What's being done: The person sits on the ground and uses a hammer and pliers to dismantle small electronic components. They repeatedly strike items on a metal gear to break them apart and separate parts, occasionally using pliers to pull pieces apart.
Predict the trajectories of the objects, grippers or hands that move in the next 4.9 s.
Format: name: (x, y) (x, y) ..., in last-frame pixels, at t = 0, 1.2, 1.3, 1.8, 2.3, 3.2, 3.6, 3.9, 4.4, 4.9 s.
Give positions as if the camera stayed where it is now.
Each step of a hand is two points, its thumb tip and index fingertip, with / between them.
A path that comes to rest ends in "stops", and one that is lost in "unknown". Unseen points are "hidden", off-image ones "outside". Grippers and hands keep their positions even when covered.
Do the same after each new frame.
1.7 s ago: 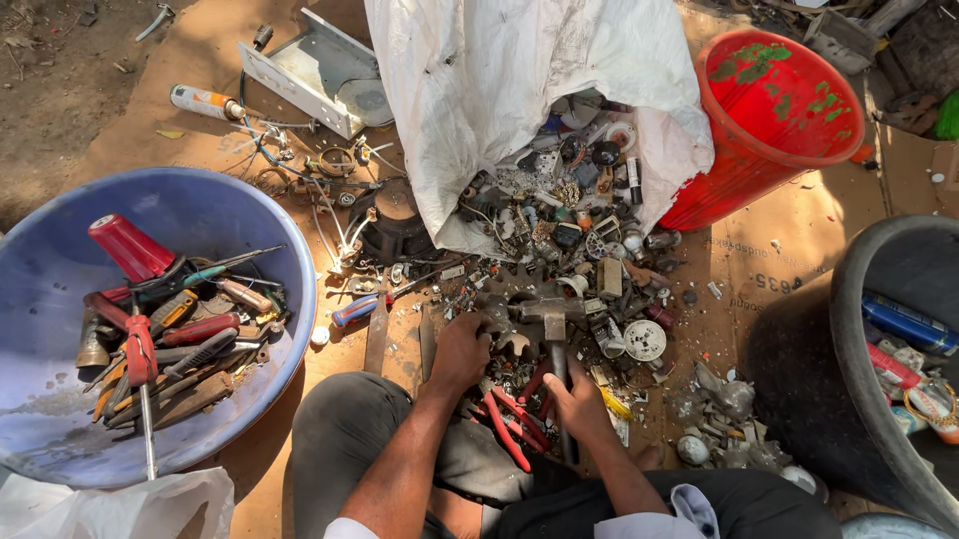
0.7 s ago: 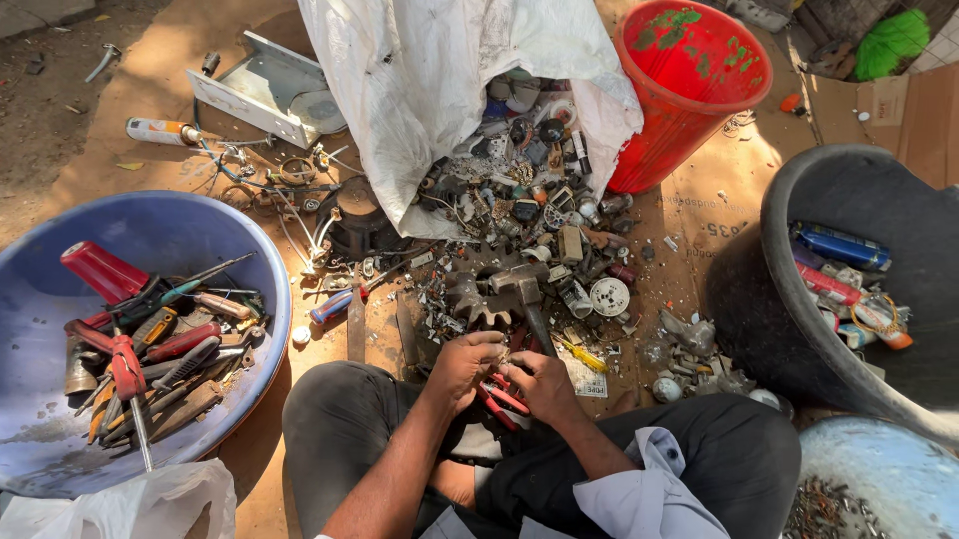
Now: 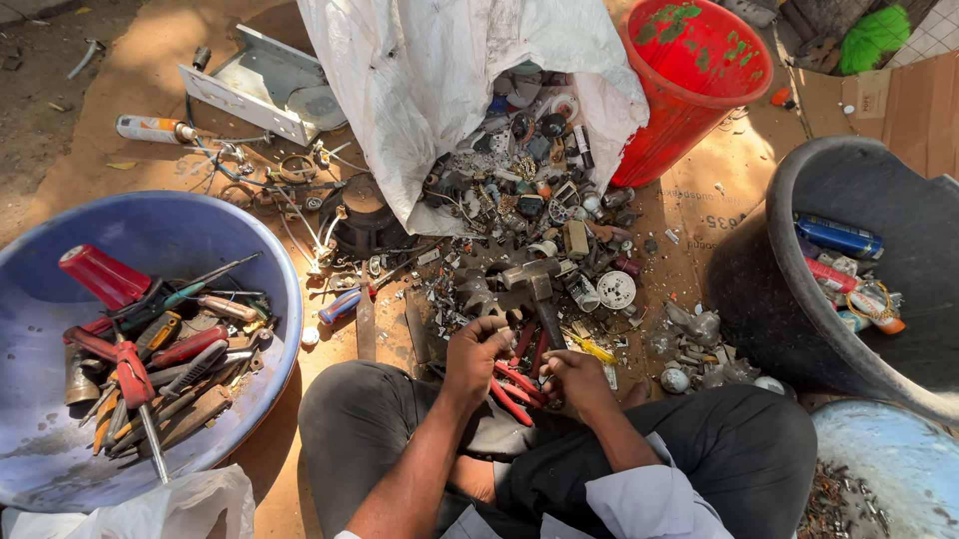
handful of small brass pieces: hidden (489, 350) (487, 349) (476, 341) (477, 338) (476, 331) (475, 330) (474, 330) (462, 324) (443, 318)
left hand: (509, 335)/(509, 329) (482, 318)/(496, 330) (481, 315)/(494, 328) (470, 310)/(487, 320) (470, 307)/(485, 317) (469, 302)/(483, 312) (467, 302)/(483, 311) (466, 302)/(482, 310) (452, 294)/(467, 303) (431, 289)/(449, 294)
right hand: (554, 358)/(549, 353) (525, 337)/(520, 336) (523, 335)/(520, 334) (523, 342)/(523, 347) (522, 344)/(524, 348) (528, 341)/(532, 335) (535, 341)/(529, 339) (533, 342)/(528, 341) (532, 337)/(530, 349) (523, 343)/(527, 338)

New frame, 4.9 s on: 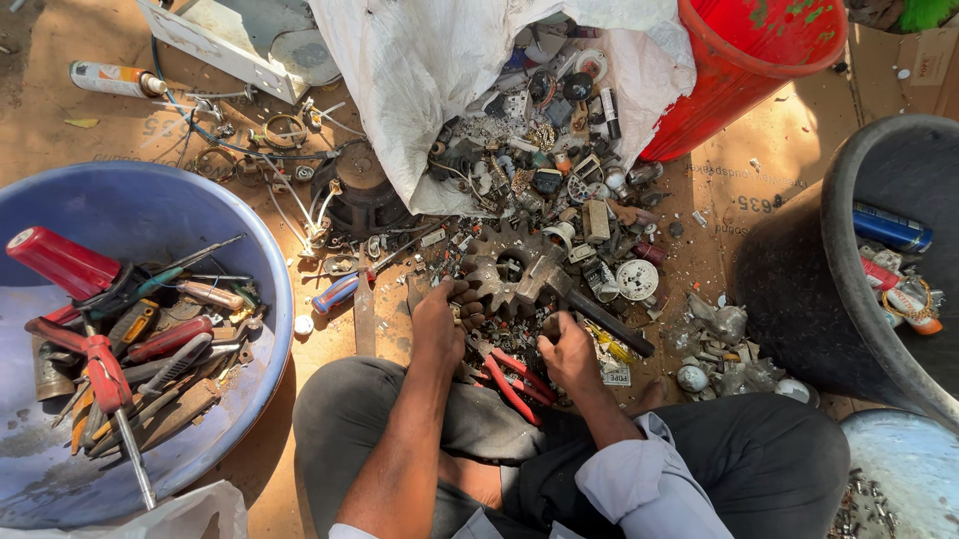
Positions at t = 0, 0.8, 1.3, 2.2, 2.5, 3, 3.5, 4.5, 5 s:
handful of small brass pieces: (458, 313) (590, 369) (878, 314) hidden hidden hidden hidden hidden hidden
small beige plastic component: hidden hidden hidden hidden hidden hidden (580, 219) (457, 304) (471, 318)
left hand: (446, 280)/(465, 286) (414, 301)/(446, 298) (432, 300)/(448, 313) (443, 316)/(455, 330) (446, 317)/(461, 330) (448, 319)/(462, 332) (464, 311)/(475, 324) (449, 302)/(460, 289) (474, 321)/(476, 312)
right hand: (541, 337)/(546, 332) (623, 350)/(589, 346) (896, 307)/(874, 295) (571, 233)/(574, 222) (577, 228)/(578, 226) (565, 233)/(573, 218) (584, 229)/(592, 224) (527, 390)/(540, 389) (516, 417)/(509, 389)

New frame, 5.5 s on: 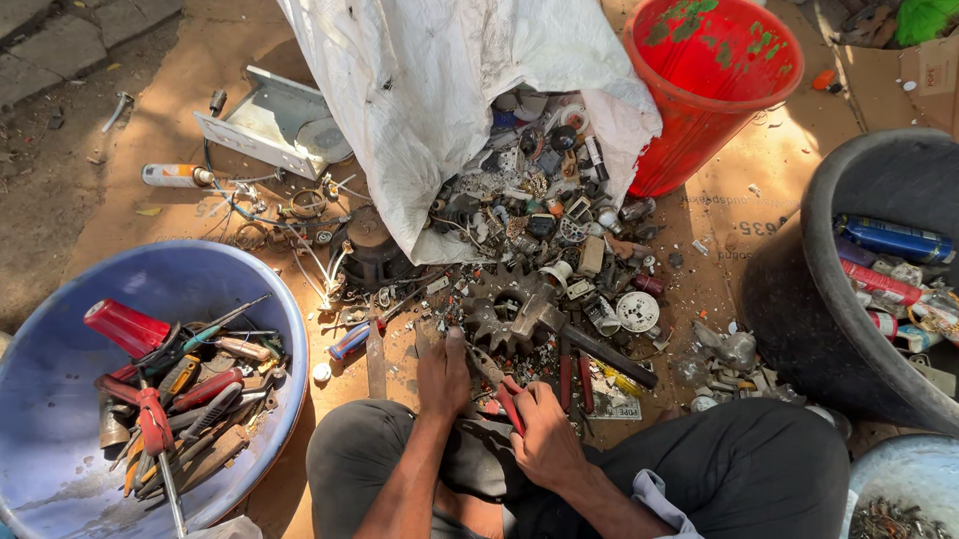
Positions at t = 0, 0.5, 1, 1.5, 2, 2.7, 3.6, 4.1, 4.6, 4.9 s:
pliers with bright red handles: (505, 394) (471, 439) (682, 338) (802, 323) (539, 383) (523, 398) outside (799, 523) (588, 326) (557, 348)
small beige plastic component: (451, 332) (460, 354) (461, 331) (475, 324) (487, 332) (479, 347) (452, 336) (455, 341) (481, 336) (611, 160)
left hand: (455, 335)/(456, 362) (432, 335)/(463, 359) (464, 329)/(468, 322) (475, 322)/(480, 315) (490, 337)/(488, 322) (472, 334)/(476, 364) (442, 322)/(464, 327) (446, 326)/(467, 328) (482, 332)/(481, 315) (602, 170)/(593, 151)
right hand: (519, 430)/(517, 396) (489, 491)/(467, 462) (667, 379)/(674, 354) (773, 352)/(789, 327) (549, 426)/(534, 391) (536, 438)/(526, 393) outside/(816, 509) outside/(782, 502) (595, 357)/(598, 347) (583, 378)/(587, 371)

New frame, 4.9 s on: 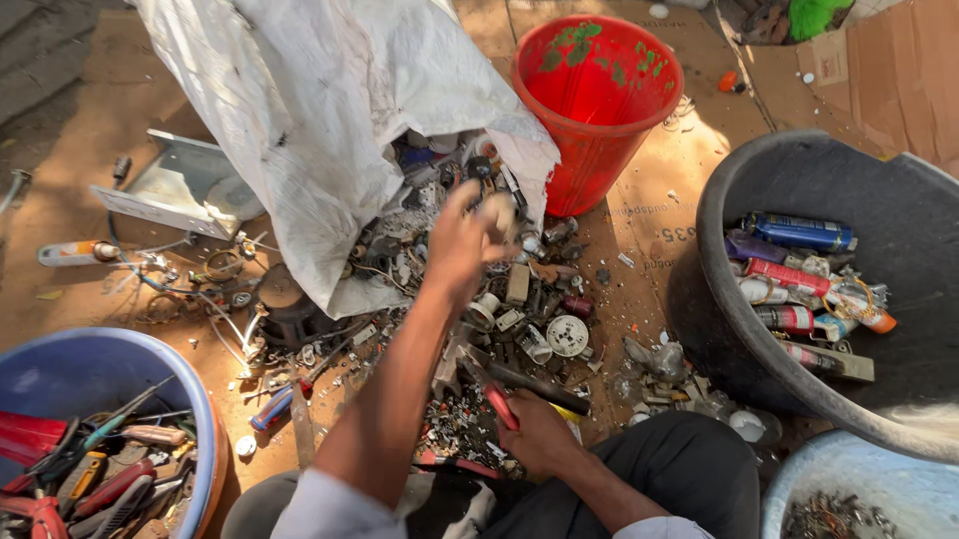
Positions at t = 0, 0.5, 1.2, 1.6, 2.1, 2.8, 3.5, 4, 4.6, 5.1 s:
metal hammer: (502, 373) (502, 373) (502, 373) (502, 373) (502, 373) (462, 379) (440, 376) (437, 381) (463, 407) (455, 417)
pliers with bright red handles: (493, 394) (456, 403) (505, 442) stops
small whitish electrical component: hidden (578, 310) (496, 389) (479, 424) (456, 398) (391, 382) (391, 383) (387, 382) (391, 390) (455, 408)
left hand: (486, 227)/(480, 204) (596, 352)/(596, 341) (489, 391)/(468, 350) (463, 429)/(466, 423) (438, 406)/(448, 404) (387, 389)/(393, 390) (386, 389)/(392, 388) (385, 386)/(388, 383) (386, 382)/(388, 375) (435, 409)/(438, 407)
right hand: (506, 436)/(510, 427) (497, 449)/(491, 426) (501, 409)/(513, 368) (490, 422)/(477, 411) (466, 397)/(458, 384) (454, 395)/(458, 411) (430, 389)/(440, 407) (432, 397)/(440, 412) (441, 419)/(455, 429) (462, 405)/(466, 386)

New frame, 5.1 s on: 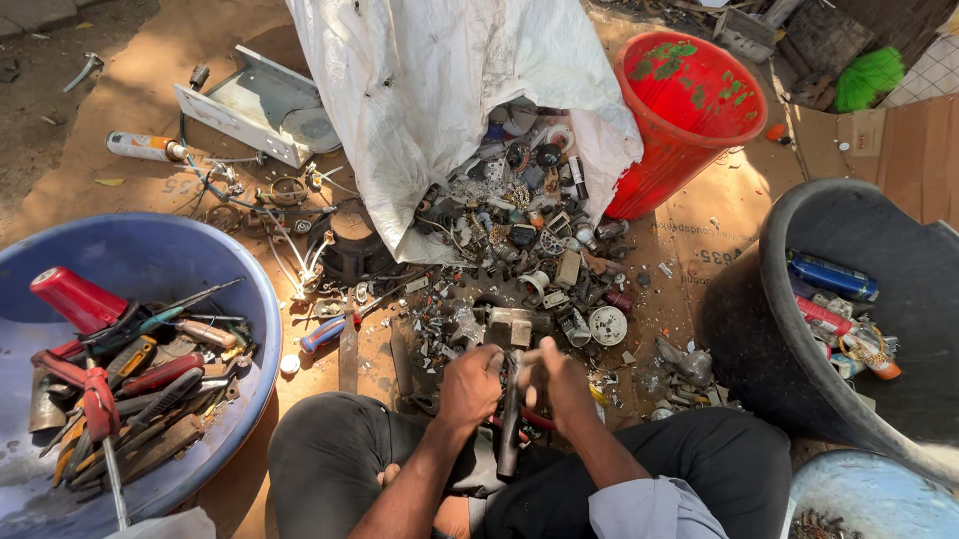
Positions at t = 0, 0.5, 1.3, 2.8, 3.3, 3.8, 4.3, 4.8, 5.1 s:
small whitish electrical component: (517, 358) (523, 359) (529, 359) (573, 396) hidden hidden hidden hidden hidden
small black and silver component: hidden hidden hidden hidden hidden hidden hidden (587, 320) (514, 336)
left hand: (499, 355)/(499, 355) (515, 362)/(519, 356) (522, 362)/(521, 357) (562, 400)/(564, 392) (444, 314)/(433, 302) (494, 373)/(484, 358) (449, 338)/(436, 321) (460, 340)/(454, 333) (502, 352)/(507, 341)
right hand: (528, 355)/(529, 341) (527, 362)/(520, 382) (543, 365)/(540, 347) (582, 394)/(572, 391) (870, 527)/(878, 500) (589, 350)/(591, 332) (573, 345)/(578, 334) (575, 332)/(585, 330) (526, 351)/(518, 344)

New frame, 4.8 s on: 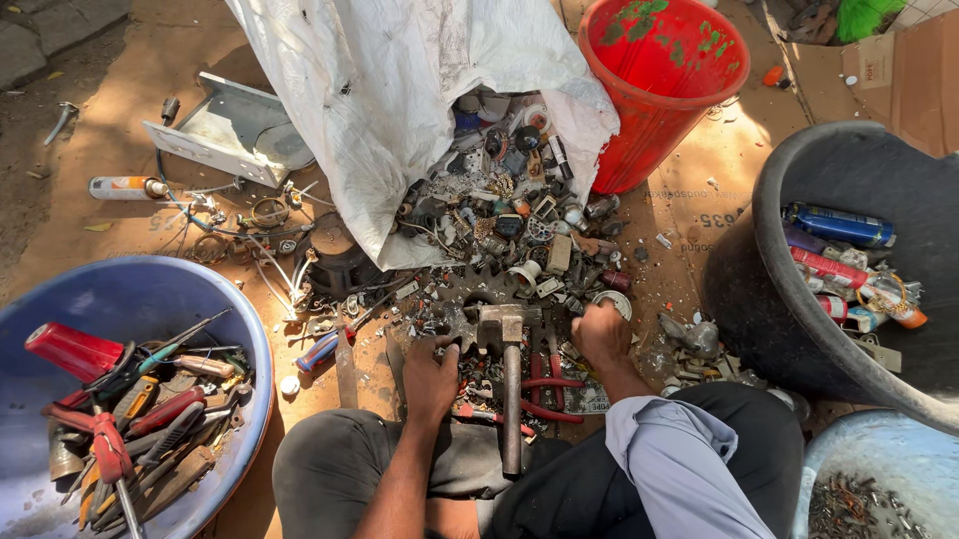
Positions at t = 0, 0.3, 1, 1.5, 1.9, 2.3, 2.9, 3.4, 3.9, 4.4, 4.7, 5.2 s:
metal hammer: (511, 364) (511, 364) (495, 341) (478, 320) (472, 332) (487, 343) (482, 333) (521, 371) (499, 353) (483, 330) (469, 327) (465, 319)
small black and silver component: (587, 305) (507, 336) (456, 341) (453, 347) (452, 346) (455, 346) (445, 346) (449, 349) (441, 345) (451, 343) stops
left hand: (454, 345)/(448, 339) (495, 356)/(499, 344) (443, 348)/(443, 356) (447, 346)/(451, 366) (446, 348)/(452, 365) (447, 352)/(450, 370) (447, 363)/(443, 358) (446, 365)/(445, 363) (446, 364)/(444, 363) (445, 349)/(441, 361) stops
right hand: (576, 320)/(586, 316) (521, 351)/(514, 343) (500, 352)/(503, 366) (499, 357)/(502, 358) (495, 365)/(508, 362) (514, 379)/(512, 367) (510, 362)/(512, 354) (516, 390)/(526, 372) (498, 374)/(512, 366) (512, 361)/(510, 352) (500, 355)/(518, 351) (499, 343)/(516, 339)

